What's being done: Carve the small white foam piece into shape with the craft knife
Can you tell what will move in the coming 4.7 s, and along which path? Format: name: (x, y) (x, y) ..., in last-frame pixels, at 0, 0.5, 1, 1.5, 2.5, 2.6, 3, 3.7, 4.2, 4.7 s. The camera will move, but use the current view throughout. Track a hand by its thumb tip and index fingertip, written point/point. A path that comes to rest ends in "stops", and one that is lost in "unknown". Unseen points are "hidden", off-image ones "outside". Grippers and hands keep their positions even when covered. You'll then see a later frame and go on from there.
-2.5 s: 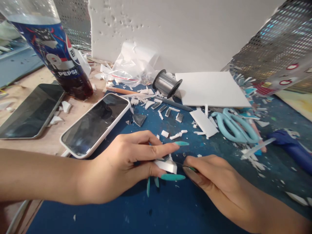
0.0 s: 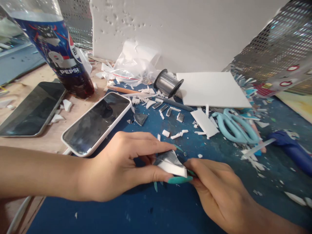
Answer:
green-handled craft knife: (190, 172) (193, 175) (202, 171) (194, 174) (195, 175) (195, 175) (193, 175) (191, 177) (192, 181) (194, 179)
small white foam piece with grey face: (172, 163) (173, 167) (171, 167) (170, 165) (172, 167) (172, 167) (172, 168) (172, 170) (173, 173) (172, 169)
left hand: (171, 177)/(173, 150) (171, 179)/(178, 152) (171, 173)/(178, 150) (171, 170)/(180, 150) (174, 176)/(181, 152) (172, 176)/(178, 150) (172, 175)/(178, 150) (171, 180)/(178, 154) (172, 183)/(181, 154) (170, 178)/(179, 151)
right hand: (192, 167)/(191, 185) (196, 170)/(191, 185) (206, 169)/(199, 180) (195, 168)/(196, 184) (198, 167)/(191, 182) (197, 167)/(191, 181) (195, 168)/(191, 185) (193, 169)/(190, 187) (192, 171)/(191, 191) (194, 167)/(195, 191)

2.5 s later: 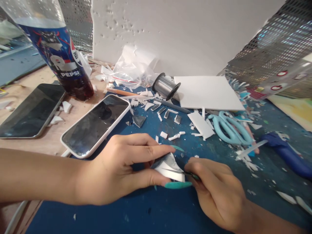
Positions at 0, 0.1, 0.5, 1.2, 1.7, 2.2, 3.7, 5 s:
green-handled craft knife: (191, 175) (191, 175) (190, 175) (188, 177) (188, 181) (191, 178) (190, 177) (187, 181)
small white foam piece with grey face: (170, 167) (169, 167) (169, 168) (169, 170) (171, 173) (170, 169) (171, 168) (170, 174)
left hand: (171, 176)/(178, 153) (169, 176)/(175, 151) (169, 174)/(175, 151) (168, 180)/(175, 154) (170, 183)/(178, 154) (168, 178)/(176, 152) (173, 180)/(178, 154) (172, 186)/(178, 158)
right hand: (194, 168)/(188, 182) (193, 167)/(187, 181) (191, 169)/(187, 185) (189, 169)/(187, 187) (188, 171)/(187, 191) (190, 167)/(191, 190) (191, 170)/(185, 186) (188, 172)/(186, 197)

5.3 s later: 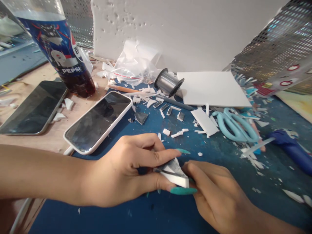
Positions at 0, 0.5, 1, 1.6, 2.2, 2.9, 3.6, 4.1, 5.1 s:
green-handled craft knife: (191, 179) (193, 181) (193, 177) (193, 177) (190, 173) hidden hidden hidden hidden
small white foam piece with grey face: (174, 172) (176, 173) (175, 169) (175, 171) (176, 170) (176, 164) (176, 165) (178, 168) (179, 171)
left hand: (174, 181)/(182, 155) (175, 182)/(184, 156) (176, 180)/(180, 152) (176, 180)/(181, 153) (178, 182)/(180, 153) (178, 174)/(177, 154) (177, 176)/(178, 161) (180, 181)/(177, 173) (183, 184)/(162, 190)
right hand: (193, 168)/(189, 195) (192, 171)/(190, 191) (190, 167)/(189, 188) (191, 165)/(188, 188) (191, 166)/(185, 185) (190, 165)/(184, 178) (190, 165)/(182, 176) (191, 167)/(179, 173) (193, 171)/(182, 180)

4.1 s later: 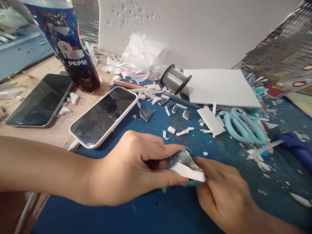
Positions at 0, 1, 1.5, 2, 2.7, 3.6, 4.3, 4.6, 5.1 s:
green-handled craft knife: hidden hidden hidden (205, 171) (205, 151) (218, 134) (209, 138) (205, 151) (199, 149)
small white foam piece with grey face: (185, 166) (187, 170) (187, 170) (180, 155) (177, 157) (171, 152) (173, 143) (175, 146) (172, 155)
white foam offcut: hidden hidden hidden hidden hidden (201, 143) (211, 130) stops
left hand: (188, 180)/(184, 171) (191, 183)/(169, 188) (189, 184)/(186, 172) (187, 167)/(178, 159) (181, 170)/(166, 155) (173, 140)/(157, 156) (169, 150)/(175, 148) (172, 155)/(182, 148) (173, 166)/(170, 165)
right hand: (197, 166)/(186, 171) (200, 170)/(188, 178) (204, 172)/(191, 181) (197, 173)/(195, 178) (186, 169)/(176, 168) (202, 140)/(194, 150) (209, 142)/(199, 161) (207, 155)/(192, 177) (203, 154)/(178, 162)

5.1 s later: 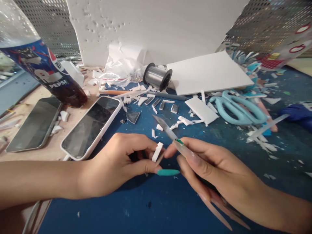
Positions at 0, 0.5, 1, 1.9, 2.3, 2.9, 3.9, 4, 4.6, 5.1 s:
green-handled craft knife: (178, 141) (173, 153) (173, 152) (172, 153) (170, 153) (170, 155) (167, 155) (166, 153) (167, 156) (183, 130)
small white foam piece with grey face: (157, 152) (155, 147) (154, 145) (156, 147) (157, 148) (158, 149) (158, 149) (157, 147) (160, 151) (163, 150)
left hand: (160, 164)/(156, 163) (159, 155)/(157, 151) (157, 151)/(160, 150) (158, 154)/(162, 160) (159, 154)/(163, 160) (161, 156)/(162, 165) (160, 155)/(166, 163) (159, 155)/(167, 162) (163, 160)/(164, 167) (163, 155)/(163, 165)
right hand: (178, 146)/(164, 158) (173, 152)/(191, 186) (171, 151)/(195, 183) (170, 151)/(197, 184) (171, 154)/(194, 184) (170, 156)/(191, 185) (167, 153)/(192, 184) (167, 151)/(191, 184) (171, 156)/(190, 186) (185, 134)/(186, 157)

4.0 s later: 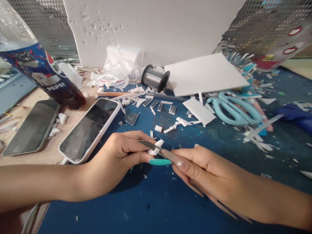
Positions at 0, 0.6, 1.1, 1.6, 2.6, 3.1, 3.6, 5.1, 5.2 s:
green-handled craft knife: (165, 155) (165, 158) (181, 131) (173, 141) (175, 138) (176, 141) (183, 130) (178, 143) (178, 145)
small white foam piece with grey face: (156, 149) (159, 152) (161, 151) (159, 153) (160, 154) (160, 158) (160, 150) (161, 156) (162, 162)
left hand: (158, 156)/(165, 163) (162, 161)/(162, 168) (161, 156)/(162, 166) (159, 147)/(159, 163) (150, 135)/(152, 137) (161, 162)/(163, 150) (154, 155)/(162, 146) (153, 156)/(156, 140) (154, 159)/(156, 143)
right hand: (165, 153)/(189, 185) (169, 158)/(189, 187) (183, 135)/(184, 158) (161, 149)/(165, 164) (165, 146)/(172, 163) (164, 160)/(178, 164) (171, 131)/(183, 157) (175, 147)/(177, 165) (179, 153)/(177, 169)

